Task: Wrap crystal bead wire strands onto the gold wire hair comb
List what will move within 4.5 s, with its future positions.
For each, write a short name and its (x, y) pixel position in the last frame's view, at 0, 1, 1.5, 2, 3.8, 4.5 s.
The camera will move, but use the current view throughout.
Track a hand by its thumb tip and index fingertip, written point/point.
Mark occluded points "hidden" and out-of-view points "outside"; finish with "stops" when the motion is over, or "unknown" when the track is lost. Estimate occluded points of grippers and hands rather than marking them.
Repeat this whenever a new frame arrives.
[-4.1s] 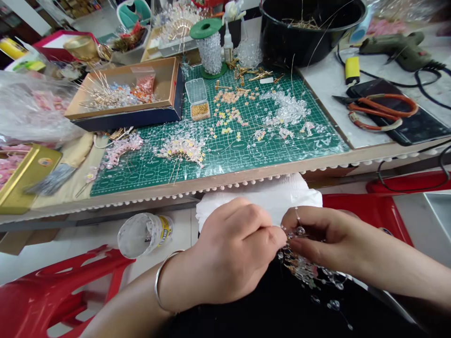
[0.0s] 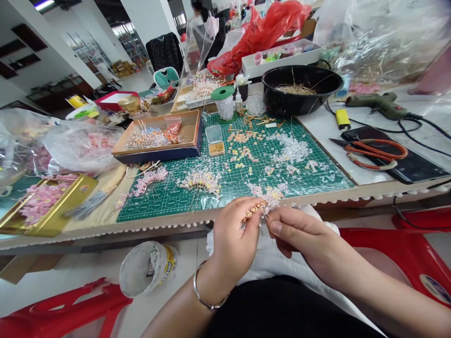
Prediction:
gold wire hair comb with crystal bead strands: (265, 203) (278, 212) (278, 218) (303, 241) (242, 154) (237, 174)
left hand: (258, 210)/(265, 204) (264, 227)/(272, 213) (264, 231)/(274, 221) (285, 253)/(298, 248) (226, 178)/(235, 166) (222, 192)/(229, 176)
right hand: (269, 221)/(276, 243) (302, 260)/(275, 243) (295, 284)/(261, 261) (339, 179)/(320, 181) (263, 219)/(257, 198) (269, 259)/(236, 254)

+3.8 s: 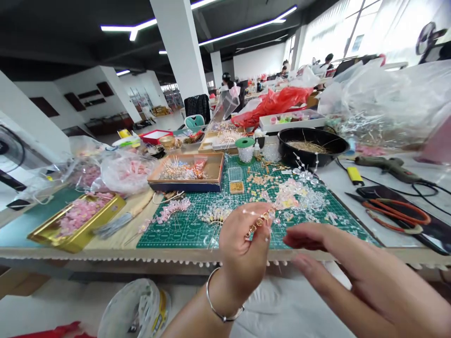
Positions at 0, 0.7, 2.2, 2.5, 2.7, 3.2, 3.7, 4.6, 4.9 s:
gold wire hair comb with crystal bead strands: (278, 206) (273, 219) (283, 221) (284, 220) (285, 221) (286, 219) (284, 221) (290, 227) (291, 229)
left hand: (264, 221)/(275, 214) (260, 232)/(267, 220) (276, 232)/(278, 224) (276, 234)/(282, 225) (277, 234)/(285, 224) (278, 232)/(282, 223) (279, 232)/(283, 228) (280, 242)/(292, 232) (280, 242)/(289, 230)
right hand: (300, 261)/(291, 243) (309, 296)/(282, 288) (326, 256)/(309, 246) unknown

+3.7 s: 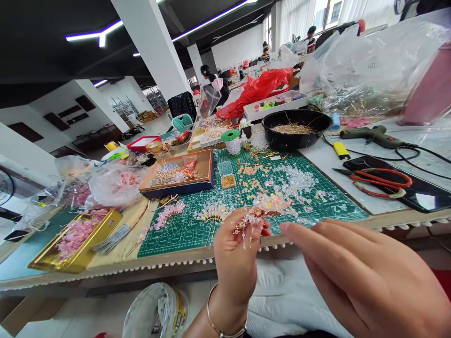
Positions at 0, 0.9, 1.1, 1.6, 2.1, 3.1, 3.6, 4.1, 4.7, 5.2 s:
gold wire hair comb with crystal bead strands: (262, 210) (269, 215) (270, 216) (273, 216) (279, 221) (263, 214) (275, 222) (266, 217) (271, 222) (276, 224)
left hand: (259, 221)/(261, 217) (262, 231)/(269, 220) (262, 231)/(268, 219) (263, 232)/(268, 223) (268, 237)/(273, 227) (258, 227)/(262, 219) (267, 237)/(275, 228) (258, 228)/(263, 220) (263, 234)/(272, 224) (265, 235)/(275, 224)
right hand: (307, 249)/(285, 232) (309, 266)/(283, 250) (304, 265)/(276, 248) (308, 268)/(286, 261) (327, 263)/(307, 263) unknown

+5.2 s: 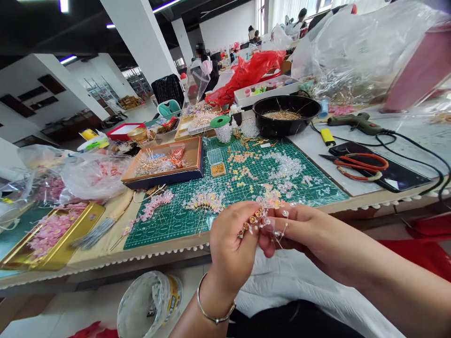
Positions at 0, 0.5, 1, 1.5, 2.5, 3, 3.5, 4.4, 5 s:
gold wire hair comb with crystal bead strands: (265, 208) (264, 206) (265, 206) (269, 207) (270, 204) (266, 199) (266, 197) (267, 202) (273, 206)
left hand: (254, 220)/(264, 208) (253, 215)/(263, 206) (260, 214)/(265, 207) (262, 216)/(273, 207) (262, 214)/(270, 203) (261, 206)/(269, 202) (262, 204)/(269, 209) (265, 209)/(270, 214) (274, 210)/(279, 214)
right hand: (260, 215)/(263, 241) (267, 223)/(266, 231) (274, 222)/(281, 239) (271, 210)/(273, 223) unknown

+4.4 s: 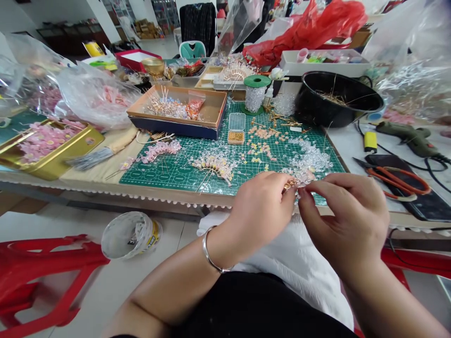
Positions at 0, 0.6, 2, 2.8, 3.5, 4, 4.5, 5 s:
gold wire hair comb with crystal bead strands: (297, 181) (303, 187) (312, 185) (323, 190) (324, 210) (311, 212) (308, 215) (303, 216)
left hand: (292, 188)/(295, 195) (303, 192)/(308, 198) (294, 191)/(316, 181) (332, 263)/(332, 252) (377, 326)/(350, 298) (303, 242)/(295, 223) (317, 240)/(296, 234) (334, 294)/(356, 295)
right hand: (303, 195)/(303, 190) (314, 191)/(313, 192) (321, 186)/(324, 202) (325, 197)/(324, 200) (347, 209)/(330, 208) (321, 211)/(314, 216) (316, 220)/(312, 222) (308, 225)/(300, 226)

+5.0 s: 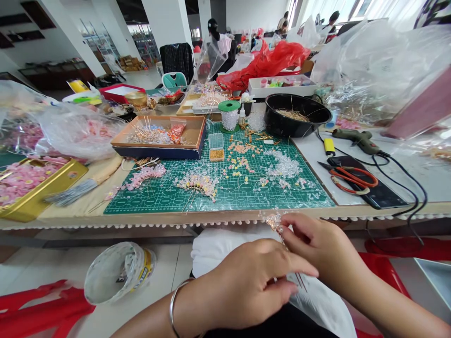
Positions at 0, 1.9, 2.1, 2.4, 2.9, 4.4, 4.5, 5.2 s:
gold wire hair comb with crystal bead strands: (273, 223) (293, 237) (301, 300) (296, 251) (297, 289) (297, 226) (298, 229) (276, 220)
left hand: (298, 290)/(314, 287) (294, 310)/(337, 326) (280, 267)/(312, 249) (288, 274)/(300, 278) (269, 248)/(293, 227) (292, 250)/(315, 295) (283, 246)/(290, 268) (264, 231)/(259, 236)
right hand: (280, 230)/(276, 232) (300, 244)/(299, 249) (296, 265)/(306, 282) (301, 253)/(299, 269) (295, 268)/(307, 287) (297, 243)/(287, 243) (302, 245)/(302, 249) unknown

